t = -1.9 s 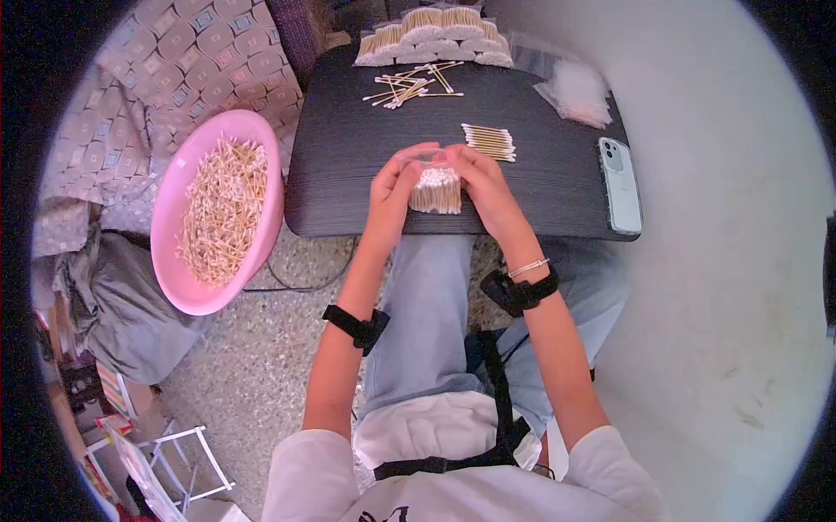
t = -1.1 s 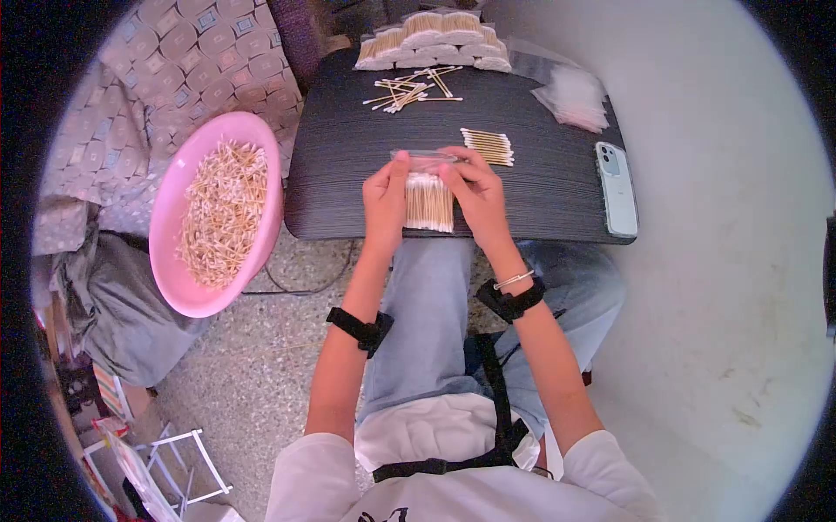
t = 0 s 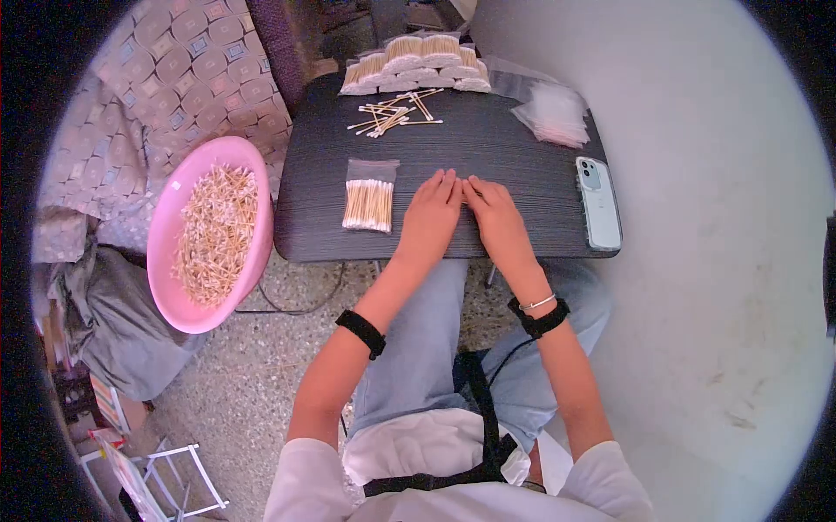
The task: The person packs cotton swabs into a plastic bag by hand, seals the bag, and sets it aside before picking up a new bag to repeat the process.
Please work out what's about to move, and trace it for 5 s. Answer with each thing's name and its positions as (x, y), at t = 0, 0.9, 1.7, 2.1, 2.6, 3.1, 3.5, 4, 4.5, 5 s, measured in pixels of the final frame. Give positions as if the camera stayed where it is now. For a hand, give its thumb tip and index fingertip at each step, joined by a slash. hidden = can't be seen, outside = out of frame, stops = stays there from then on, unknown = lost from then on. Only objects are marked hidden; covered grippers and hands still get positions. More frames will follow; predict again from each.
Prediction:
clear zip bag of cotton swabs: (370, 198) (370, 198) (370, 198) (370, 198) (370, 198) (370, 198) (412, 201) (427, 226) (429, 230) (415, 230)
small neat bunch of cotton swabs: hidden (467, 244) (458, 284) (463, 300) (456, 291) (454, 276) (468, 263) (470, 252) (458, 246) (442, 241)
left hand: (448, 208)/(456, 180) (459, 249)/(458, 236) (455, 256)/(441, 266) (463, 267)/(450, 281) (452, 264)/(440, 276) (453, 243)/(441, 245) (412, 223)/(414, 197) (437, 246)/(439, 202) (455, 265)/(441, 237) (445, 249)/(432, 229)
right hand: (473, 206)/(466, 180) (471, 249)/(474, 245) (455, 277)/(445, 303) (473, 247)/(443, 258) (452, 271)/(448, 299) (461, 272)/(458, 297) (483, 265)/(480, 291) (484, 256)/(480, 275) (468, 242)/(468, 264) (456, 246)/(455, 262)

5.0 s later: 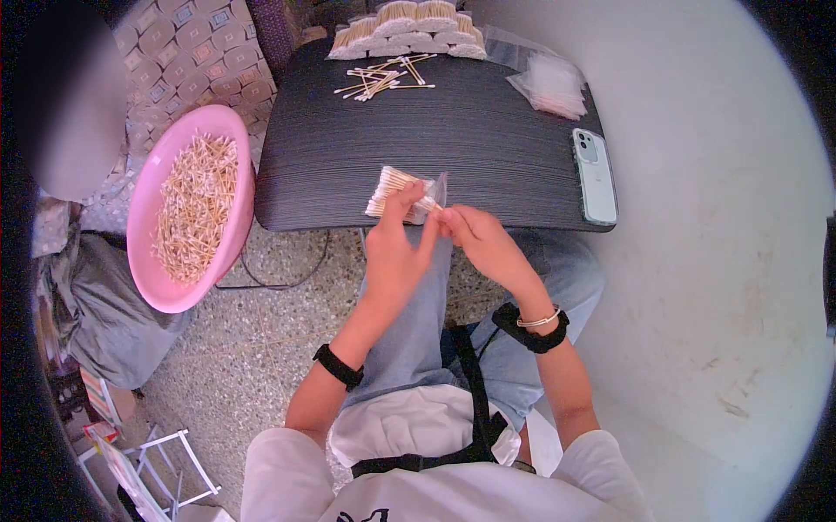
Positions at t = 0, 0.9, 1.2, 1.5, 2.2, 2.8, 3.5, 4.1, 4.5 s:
clear zip bag of cotton swabs: (404, 194) (417, 197) (415, 195) (416, 196) (416, 196) (418, 195) (427, 207) (437, 172) (435, 181)
left hand: (436, 215)/(422, 194) (403, 211)/(410, 175) (417, 221)/(420, 184) (416, 219)/(420, 184) (411, 218)/(417, 183) (412, 217)/(418, 181) (425, 216)/(419, 176) (448, 183)/(443, 154) (435, 169)/(442, 164)
right hand: (447, 212)/(446, 229) (432, 219)/(438, 221) (431, 215)/(439, 218) (439, 219)/(447, 226) (434, 230)/(437, 216) (473, 192)/(480, 165) (447, 200)/(463, 138) (459, 158)/(439, 146) (444, 162)/(430, 151)

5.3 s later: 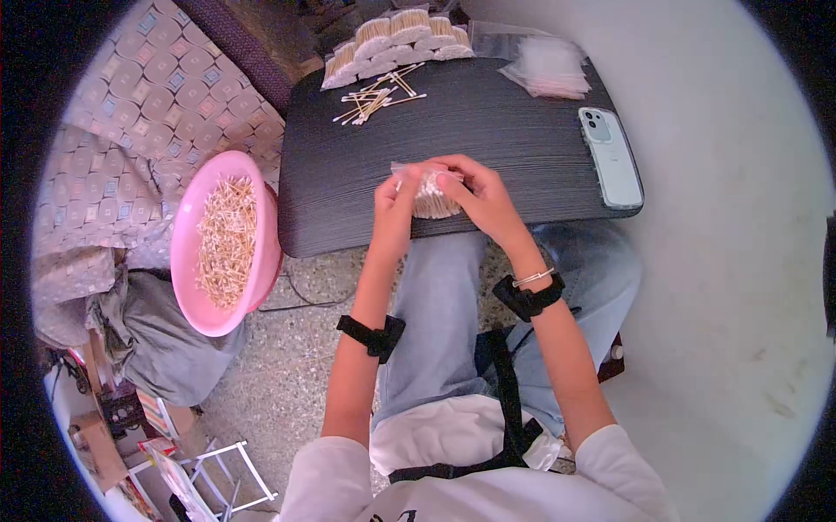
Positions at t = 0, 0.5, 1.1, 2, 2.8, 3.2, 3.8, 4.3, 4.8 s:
clear zip bag of cotton swabs: (431, 192) (432, 189) (435, 192) (448, 200) (445, 188) (445, 188) (445, 197) (444, 193) (445, 186)
left hand: (417, 171)/(434, 170) (424, 170)/(429, 156) (422, 166)/(431, 156) (424, 172)/(431, 184) (440, 186)/(435, 156) (446, 185)/(436, 158) (433, 185)/(432, 163) (427, 170)/(424, 151) (442, 186)/(427, 153)
right hand: (438, 179)/(429, 167) (445, 170)/(433, 156) (448, 166)/(438, 162) (458, 161)/(454, 167) (448, 172)/(449, 161) (449, 171)/(447, 161) (445, 172)/(441, 165) (437, 180)/(443, 165) (451, 166)/(450, 158)

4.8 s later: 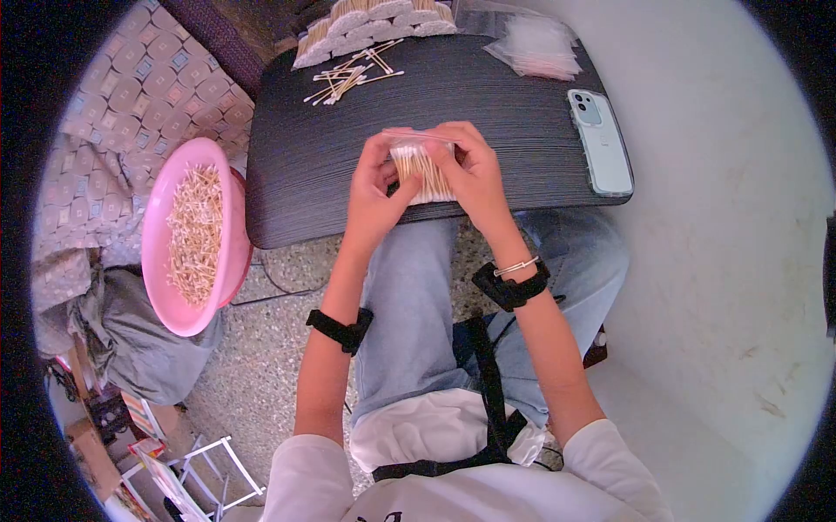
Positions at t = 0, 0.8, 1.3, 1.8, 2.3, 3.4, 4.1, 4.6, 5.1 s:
clear zip bag of cotton swabs: (422, 170) (418, 176) (419, 179) (415, 178) (421, 152) (427, 166) (415, 167) (323, 167) (324, 167)
left hand: (419, 170)/(403, 133) (403, 152)/(404, 131) (404, 153)/(406, 133) (398, 148)/(406, 131) (407, 156)/(402, 135) (419, 152)/(421, 138) (391, 144)/(410, 148) (302, 148)/(308, 151) (305, 148)/(307, 147)
right hand: (429, 147)/(428, 140) (418, 159)/(422, 143) (413, 160)/(419, 145) (412, 159)/(417, 148) (426, 155)/(425, 131) (438, 133)/(422, 133) (432, 117)/(421, 121) (373, 102)/(354, 55) (331, 101)/(335, 74)

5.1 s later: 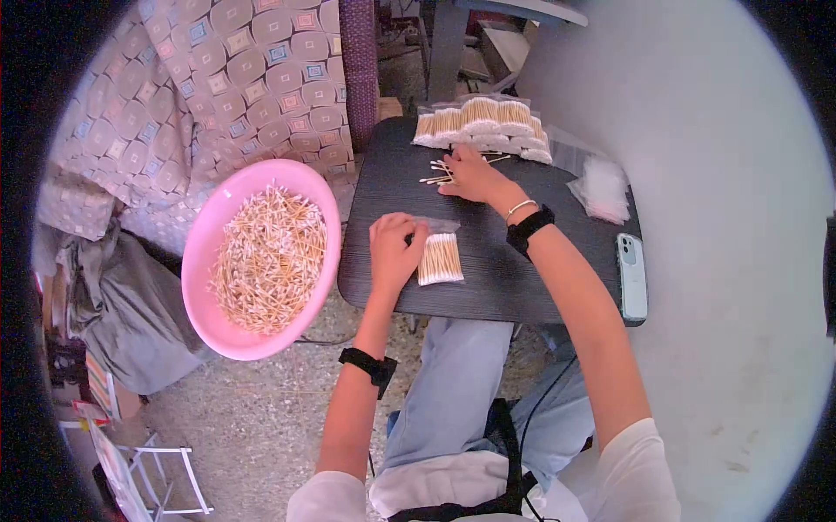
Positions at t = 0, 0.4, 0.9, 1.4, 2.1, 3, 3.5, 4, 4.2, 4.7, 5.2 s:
loose pile of cotton swabs: (447, 170) (464, 207) (501, 236) (501, 236) (496, 228) (531, 254) (543, 256) (529, 259) (526, 257) (530, 261) (531, 262)
left hand: (422, 228)/(419, 226) (424, 226)/(418, 229) (424, 227)/(420, 231) (425, 226)/(419, 225) (422, 226)/(418, 228) (532, 280)/(528, 241) (535, 266)/(538, 238) (528, 272)/(539, 239) (528, 274)/(541, 239) (523, 271)/(537, 248) (529, 261)/(532, 248)
right hand: (442, 189)/(449, 165) (469, 211)/(470, 206) (488, 182)/(494, 162) (485, 175)/(494, 158) (502, 233)/(508, 209) (532, 273)/(532, 242) (551, 255)/(557, 227) (542, 260)/(546, 237) (542, 258)/(543, 236) (551, 267)/(546, 242) (542, 266)/(540, 250)

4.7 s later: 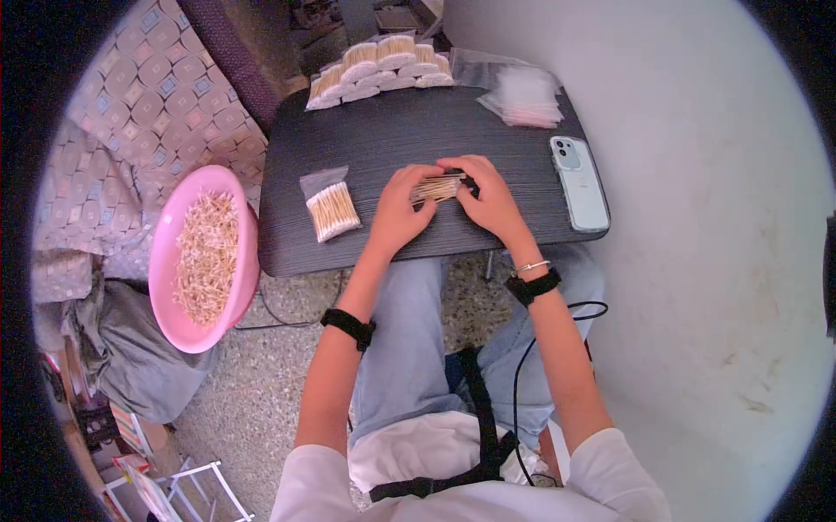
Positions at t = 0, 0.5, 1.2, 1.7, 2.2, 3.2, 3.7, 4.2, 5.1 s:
left hand: (428, 200)/(437, 171) (430, 187)/(429, 172) (430, 177)/(431, 169) (427, 168)/(427, 165) (428, 165)/(428, 163) (430, 166)/(423, 147) (436, 179)/(434, 174) (431, 172)/(429, 167) (424, 166)/(421, 163)
right hand: (461, 188)/(445, 162) (447, 189)/(441, 172) (453, 171)/(452, 169) (448, 166)/(450, 159) (438, 179)/(439, 160) (451, 165)/(452, 164) (466, 155)/(470, 158) (460, 158)/(462, 157) (478, 156)/(473, 143)

